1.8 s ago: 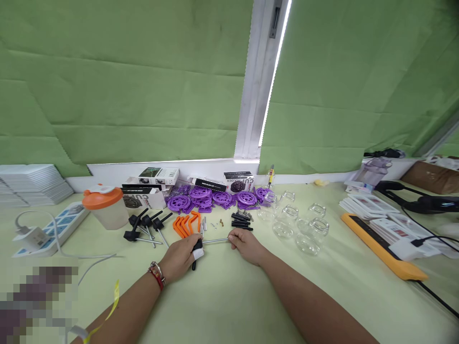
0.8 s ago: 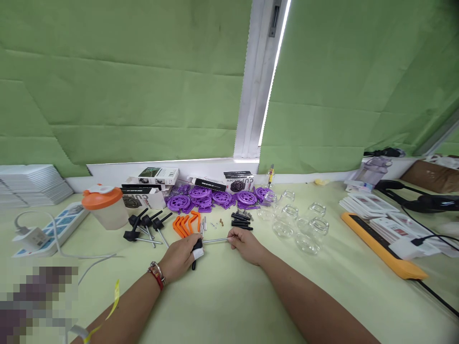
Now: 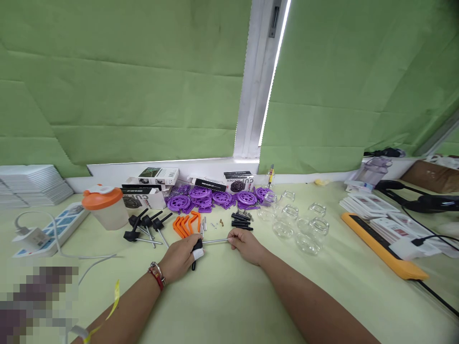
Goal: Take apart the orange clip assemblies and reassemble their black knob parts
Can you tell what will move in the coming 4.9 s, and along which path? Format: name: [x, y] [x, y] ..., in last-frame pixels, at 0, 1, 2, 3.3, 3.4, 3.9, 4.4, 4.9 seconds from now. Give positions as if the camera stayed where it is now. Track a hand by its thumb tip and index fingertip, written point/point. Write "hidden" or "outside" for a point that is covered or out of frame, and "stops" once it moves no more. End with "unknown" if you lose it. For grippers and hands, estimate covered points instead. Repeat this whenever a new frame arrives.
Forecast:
black knob with metal rod: [202, 243] [201, 244] [197, 253] hidden hidden [114, 277] stops
black knob with metal rod: [158, 225] [158, 225] [158, 225] [158, 225] [158, 225] [160, 222] [186, 226] [199, 246]
left hand: [202, 249]/[204, 242] [200, 250]/[204, 242] [194, 261]/[198, 255] unknown
right hand: [230, 239]/[229, 243] [229, 238]/[229, 243] [228, 242]/[225, 243] [228, 243]/[226, 245] [228, 244]/[226, 244] [228, 244]/[226, 244] [225, 230]/[220, 228] [223, 227]/[221, 225]

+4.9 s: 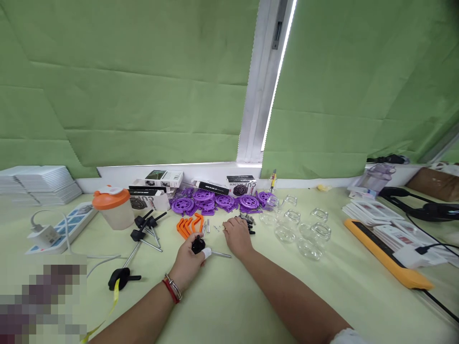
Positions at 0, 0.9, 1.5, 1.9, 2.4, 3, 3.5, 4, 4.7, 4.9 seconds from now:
black knob with metal rod: [202, 247] [199, 243] [200, 240] [201, 236] [204, 240] stops
left hand: [211, 248]/[204, 236] [199, 237]/[200, 235] [200, 238]/[200, 234] [200, 241]/[202, 232] [204, 241]/[205, 236] stops
right hand: [225, 229]/[223, 228] [227, 237]/[224, 238] [225, 238]/[223, 243] [234, 239]/[233, 238] [233, 238]/[232, 238] [233, 238]/[232, 240] [233, 237]/[233, 241] [233, 236]/[236, 244] [233, 234]/[232, 239] [233, 237]/[234, 238]

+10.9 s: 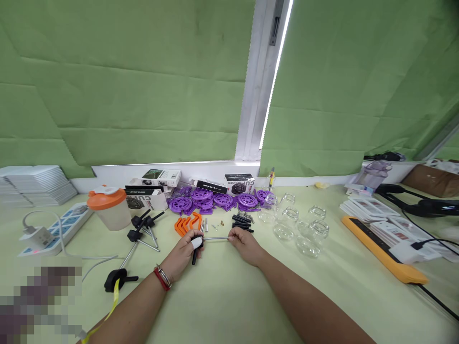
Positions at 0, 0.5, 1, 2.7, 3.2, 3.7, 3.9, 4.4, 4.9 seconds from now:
black knob with metal rod: [202, 240] [203, 240] [203, 240] hidden hidden hidden [111, 278] stops
black knob with metal rod: [136, 236] [136, 236] [136, 236] [136, 236] [140, 228] [145, 221] [173, 223] [202, 246] [205, 246]
right hand: [230, 237]/[231, 241] [230, 236]/[230, 243] [230, 235]/[229, 243] [229, 238]/[227, 244] [229, 239]/[228, 244] [222, 224]/[222, 224] [222, 224]/[221, 227] [231, 235]/[232, 235] [231, 237]/[231, 237]

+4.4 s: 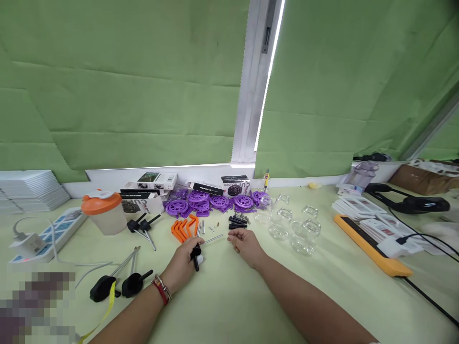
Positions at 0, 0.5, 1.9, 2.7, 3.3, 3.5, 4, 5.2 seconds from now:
right hand: [228, 237]/[229, 237] [228, 238]/[228, 239] [229, 238]/[230, 242] [228, 236]/[230, 246] [227, 235]/[230, 247] [228, 235]/[227, 246] [227, 239]/[227, 240] [229, 237]/[227, 242]

